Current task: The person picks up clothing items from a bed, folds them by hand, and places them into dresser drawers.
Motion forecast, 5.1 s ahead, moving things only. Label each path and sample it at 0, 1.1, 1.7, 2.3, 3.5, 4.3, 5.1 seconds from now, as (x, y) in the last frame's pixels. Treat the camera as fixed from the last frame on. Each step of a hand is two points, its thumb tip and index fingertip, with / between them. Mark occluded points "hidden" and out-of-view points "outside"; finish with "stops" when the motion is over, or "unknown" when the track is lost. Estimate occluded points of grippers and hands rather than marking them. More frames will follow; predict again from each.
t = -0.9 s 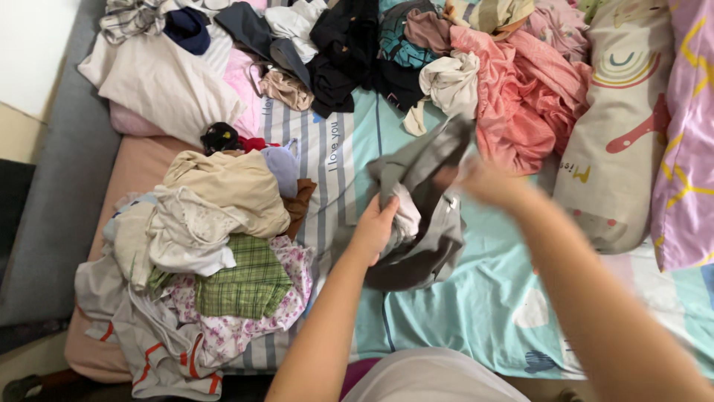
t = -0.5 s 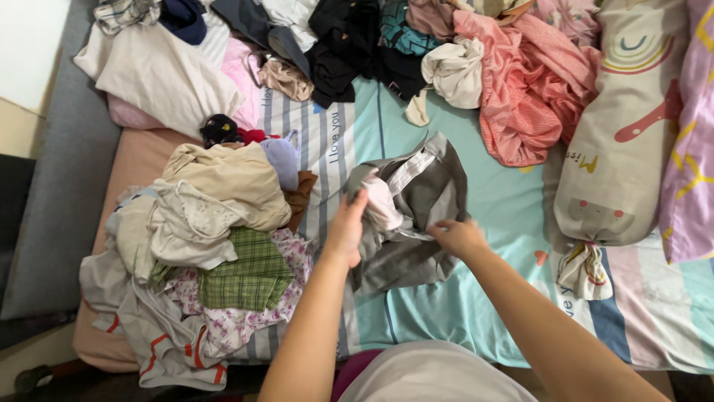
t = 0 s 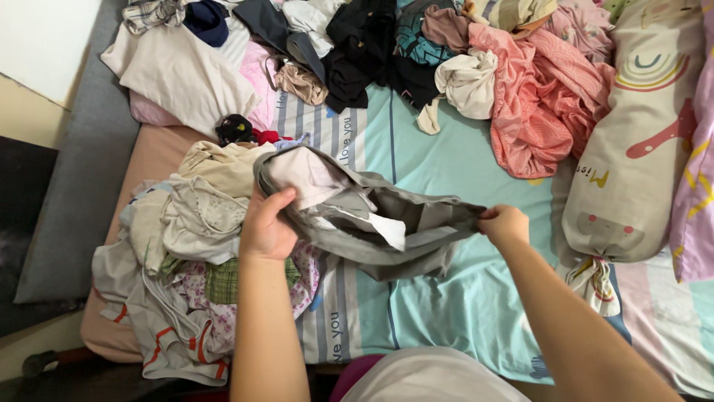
gray shorts: (374, 221) (475, 204) (429, 248) (433, 248) (412, 217) (406, 203) (427, 196)
left hand: (290, 187)/(285, 159) (284, 208)/(290, 192) (429, 232)/(421, 221) (401, 230)/(366, 174) (372, 281)/(377, 264) (370, 211)/(343, 206) (423, 240)/(412, 227)
right hand: (479, 223)/(486, 220) (624, 144)/(632, 147) (438, 214)/(433, 216) (496, 235)/(481, 224) (484, 280)/(471, 276) (447, 186)/(449, 178) (393, 215)/(415, 214)

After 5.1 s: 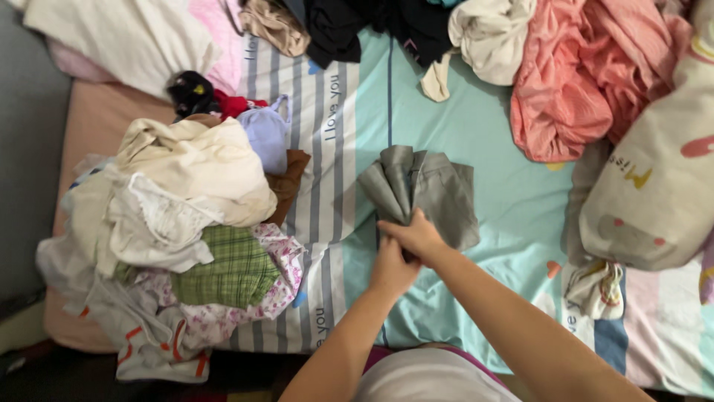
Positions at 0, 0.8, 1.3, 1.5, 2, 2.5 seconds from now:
gray shorts: (426, 199) (357, 320) (323, 381) outside outside outside
left hand: (417, 252)/(405, 235) (327, 281)/(347, 255) (253, 368)/(283, 321) outside/(278, 359) outside outside
right hand: (384, 227)/(410, 218) (371, 353)/(353, 341) (345, 377)/(336, 332) (339, 398)/(332, 369) outside outside

